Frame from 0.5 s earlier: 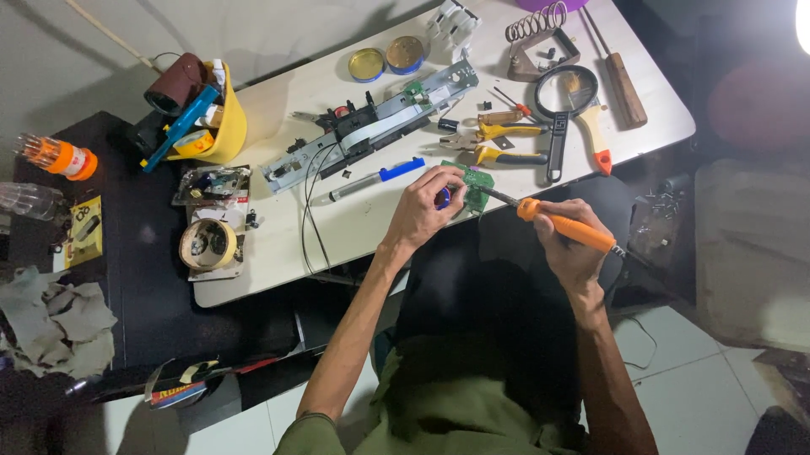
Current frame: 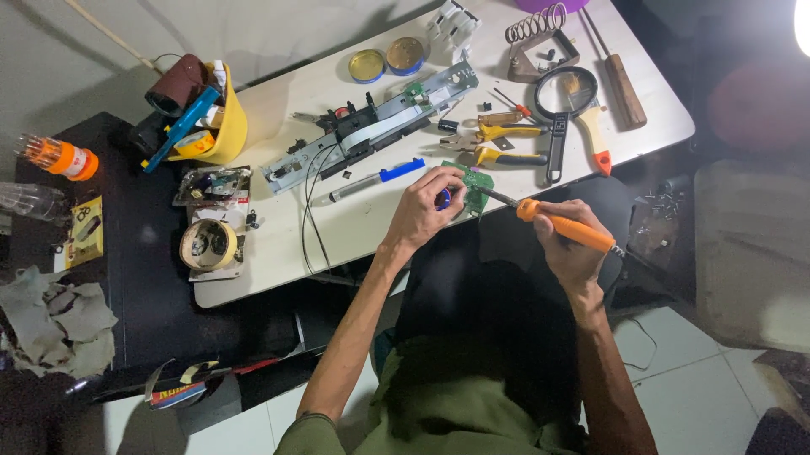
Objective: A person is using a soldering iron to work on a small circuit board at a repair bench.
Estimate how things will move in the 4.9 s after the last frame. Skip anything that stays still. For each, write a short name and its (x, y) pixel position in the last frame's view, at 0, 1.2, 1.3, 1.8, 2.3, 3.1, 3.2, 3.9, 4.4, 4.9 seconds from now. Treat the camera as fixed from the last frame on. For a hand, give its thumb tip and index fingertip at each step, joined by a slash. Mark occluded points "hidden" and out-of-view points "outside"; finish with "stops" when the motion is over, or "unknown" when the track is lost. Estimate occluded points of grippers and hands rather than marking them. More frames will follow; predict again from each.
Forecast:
orange-handled soldering iron: (557, 222) (560, 225) (560, 225) (561, 224) (561, 224) (564, 208) (564, 207) (562, 206) stops
right hand: (539, 214)/(545, 204) (545, 214)/(550, 205) (546, 214)/(551, 205) (545, 212)/(551, 203) (543, 212)/(550, 204) (553, 194)/(555, 192) (553, 194)/(556, 190) (550, 194)/(555, 191) (549, 194)/(553, 192) (545, 199)/(552, 197)

